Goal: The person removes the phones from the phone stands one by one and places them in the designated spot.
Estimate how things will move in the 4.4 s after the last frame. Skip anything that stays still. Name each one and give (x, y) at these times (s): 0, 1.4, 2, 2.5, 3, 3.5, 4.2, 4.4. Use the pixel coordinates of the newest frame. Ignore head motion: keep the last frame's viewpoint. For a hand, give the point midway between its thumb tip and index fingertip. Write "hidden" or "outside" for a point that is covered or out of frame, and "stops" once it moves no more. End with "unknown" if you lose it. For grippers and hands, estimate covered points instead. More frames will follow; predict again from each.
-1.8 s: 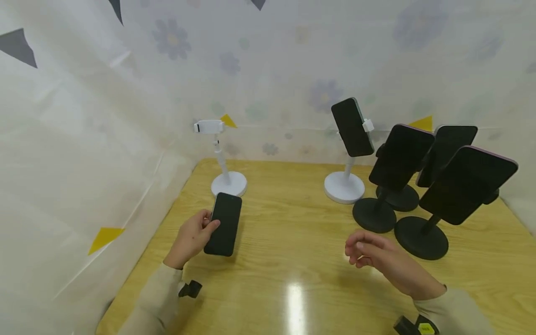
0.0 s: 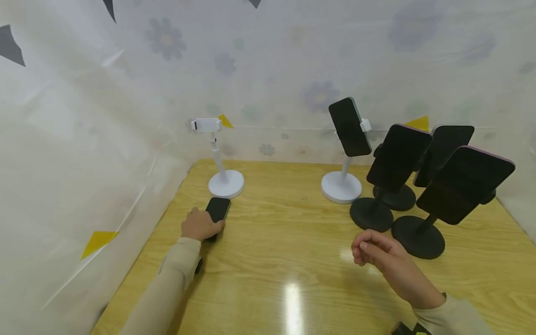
left hand: (218, 228) (283, 214) (291, 223) (293, 227) (293, 228) (292, 230) (284, 232) (281, 234)
right hand: (359, 245) (362, 237) (354, 227) (342, 208) (340, 190) (346, 177) (352, 157) (352, 155)

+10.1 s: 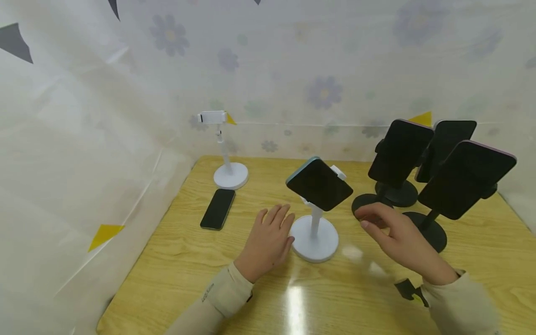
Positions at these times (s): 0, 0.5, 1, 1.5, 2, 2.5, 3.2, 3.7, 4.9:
left hand: (295, 227) (293, 228) (294, 229) (298, 227) (295, 224) (298, 225) (297, 223) (296, 209) (302, 183)
right hand: (359, 219) (356, 187) (331, 169) (327, 165) (322, 168) (331, 167) (337, 167) (335, 167) (332, 163)

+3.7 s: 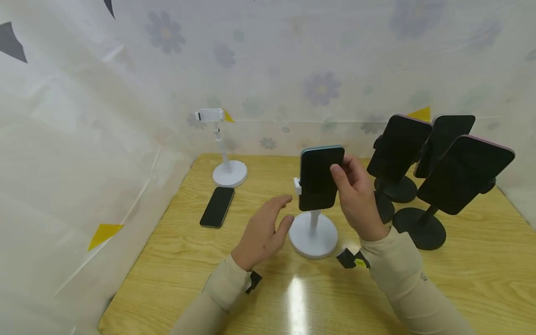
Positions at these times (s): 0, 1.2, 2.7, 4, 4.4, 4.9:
left hand: (295, 207) (300, 180) (301, 179) (304, 172) stops
right hand: (332, 164) (330, 160) (332, 161) (317, 162) (317, 162) (313, 164)

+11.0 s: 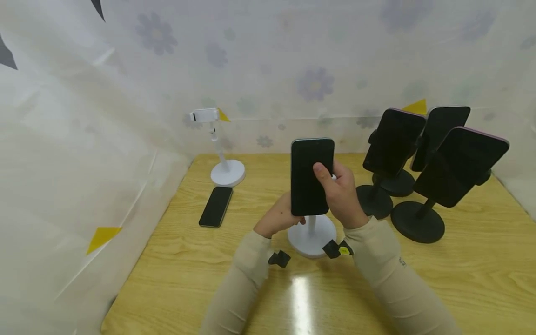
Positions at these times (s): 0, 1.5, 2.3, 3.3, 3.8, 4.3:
black smartphone with a teal edge: (312, 177) (310, 181) (331, 198) (364, 206) (364, 209) (365, 216)
left hand: (314, 206) (326, 215) (323, 206) (324, 212) stops
right hand: (314, 162) (311, 167) (333, 183) (362, 191) (362, 194) (361, 197)

